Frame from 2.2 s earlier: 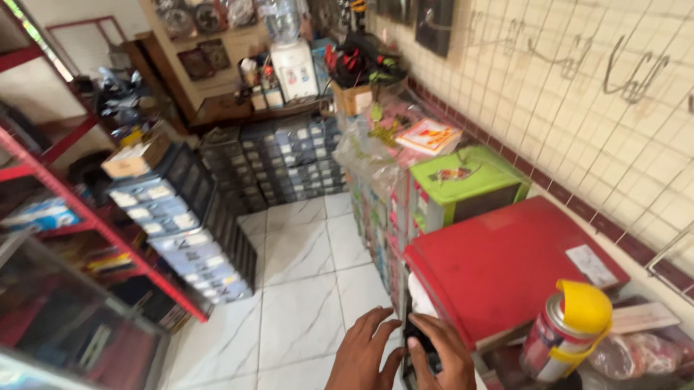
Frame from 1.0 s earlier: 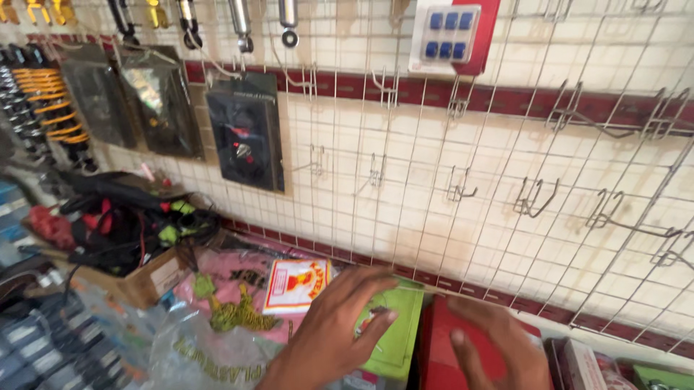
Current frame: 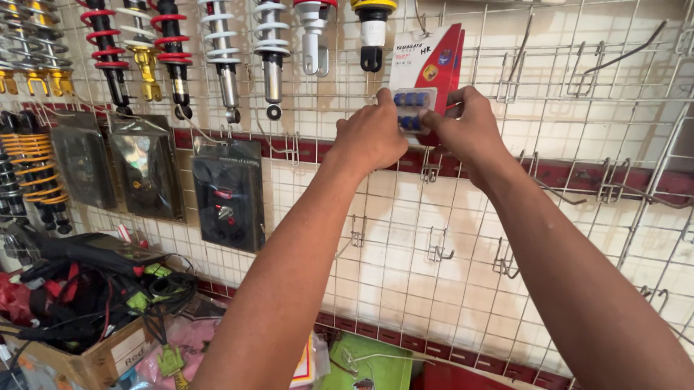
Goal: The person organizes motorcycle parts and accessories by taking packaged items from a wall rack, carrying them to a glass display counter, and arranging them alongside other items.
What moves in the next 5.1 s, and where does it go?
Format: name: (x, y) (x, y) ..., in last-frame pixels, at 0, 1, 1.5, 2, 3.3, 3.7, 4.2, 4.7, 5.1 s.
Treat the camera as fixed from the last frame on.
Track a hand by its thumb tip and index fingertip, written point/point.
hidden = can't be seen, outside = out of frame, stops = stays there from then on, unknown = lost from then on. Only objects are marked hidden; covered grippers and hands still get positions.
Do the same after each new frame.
red and white blister pack of blue rollers: (424, 82) (419, 62) (408, 17) hidden outside outside outside hidden hidden
left hand: (391, 141)/(381, 102) (421, 165)/(429, 126) (412, 167)/(426, 126) (413, 165)/(426, 121) outside outside outside unknown
right hand: (425, 115)/(444, 101) (446, 69)/(443, 72) outside/(430, 12) unknown

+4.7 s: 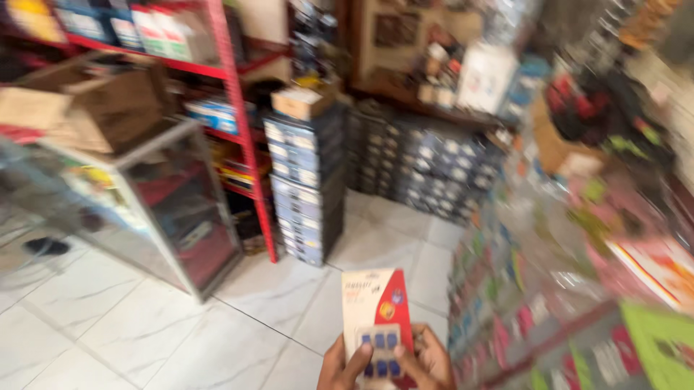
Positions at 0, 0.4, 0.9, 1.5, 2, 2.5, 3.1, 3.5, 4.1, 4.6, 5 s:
red and white blister pack of blue rollers: (376, 329) outside outside outside outside hidden hidden hidden hidden hidden hidden
left hand: (368, 339)/(372, 321) outside outside outside unknown
right hand: (399, 344)/(399, 329) outside outside outside outside unknown

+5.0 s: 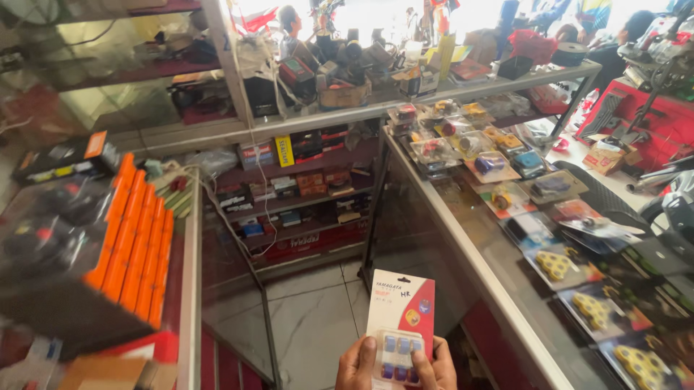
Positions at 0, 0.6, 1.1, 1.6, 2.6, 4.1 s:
red and white blister pack of blue rollers: (400, 330) (425, 220) (446, 205) (449, 201) (443, 187) (446, 185)
left hand: (370, 337)/(391, 330) (403, 210)/(415, 220) (421, 198)/(423, 208) (423, 193)/(424, 203) (421, 181)/(414, 194) (446, 261)/(438, 262)
right hand: (417, 348)/(417, 337) (434, 231)/(435, 231) (447, 212)/(451, 219) (427, 207)/(475, 205) (421, 186)/(455, 187) (468, 255)/(482, 264)

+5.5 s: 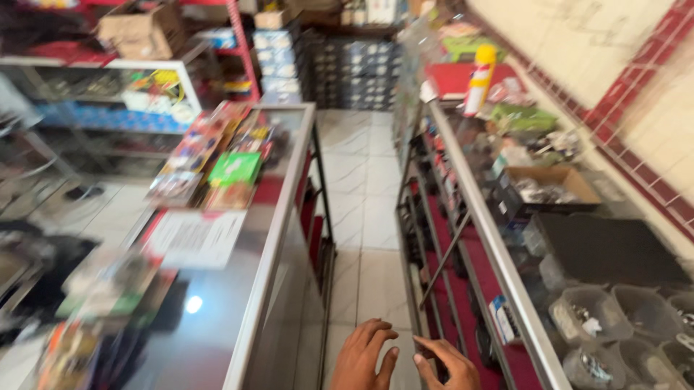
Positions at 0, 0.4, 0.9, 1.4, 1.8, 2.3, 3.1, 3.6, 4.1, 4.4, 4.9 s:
left hand: (394, 346)/(393, 338) (374, 261)/(375, 259) (371, 218)/(370, 219) (395, 157)/(393, 154) (408, 126)/(407, 122) (396, 80)/(398, 75) (416, 23)/(418, 18) outside outside outside outside
right hand: (417, 352)/(416, 334) (413, 276)/(413, 269) (405, 220)/(407, 218) (421, 159)/(422, 159) (427, 133)/(430, 131) (412, 88)/(417, 83) (435, 32)/(441, 25) (457, 3)/outside outside outside outside

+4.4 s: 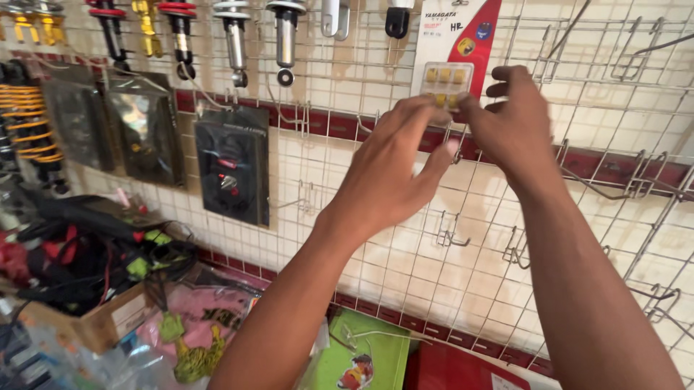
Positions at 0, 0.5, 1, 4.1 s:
red and white blister pack of yellow rollers: (452, 61) (442, 60) (441, 44) outside
left hand: (449, 152)/(434, 117) (411, 167)/(407, 137) (419, 154)/(419, 117) (460, 60)/(458, 30)
right hand: (466, 100)/(495, 79) (442, 79)/(453, 77) (457, 54)/(460, 56) outside

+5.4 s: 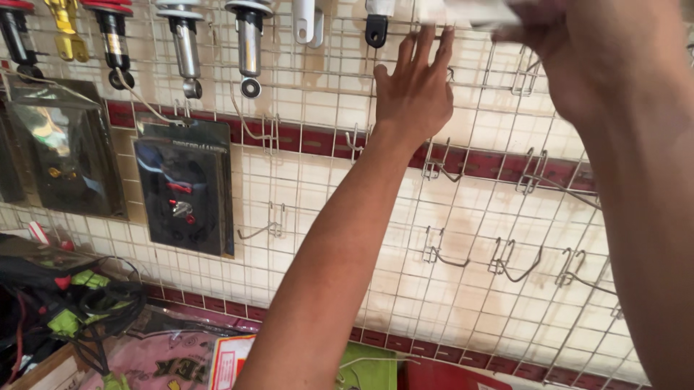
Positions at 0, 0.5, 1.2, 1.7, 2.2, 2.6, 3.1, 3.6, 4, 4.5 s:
red and white blister pack of yellow rollers: hidden (495, 98) outside hidden hidden hidden hidden hidden hidden hidden
left hand: (441, 89)/(446, 36) (423, 107)/(444, 112) outside unknown

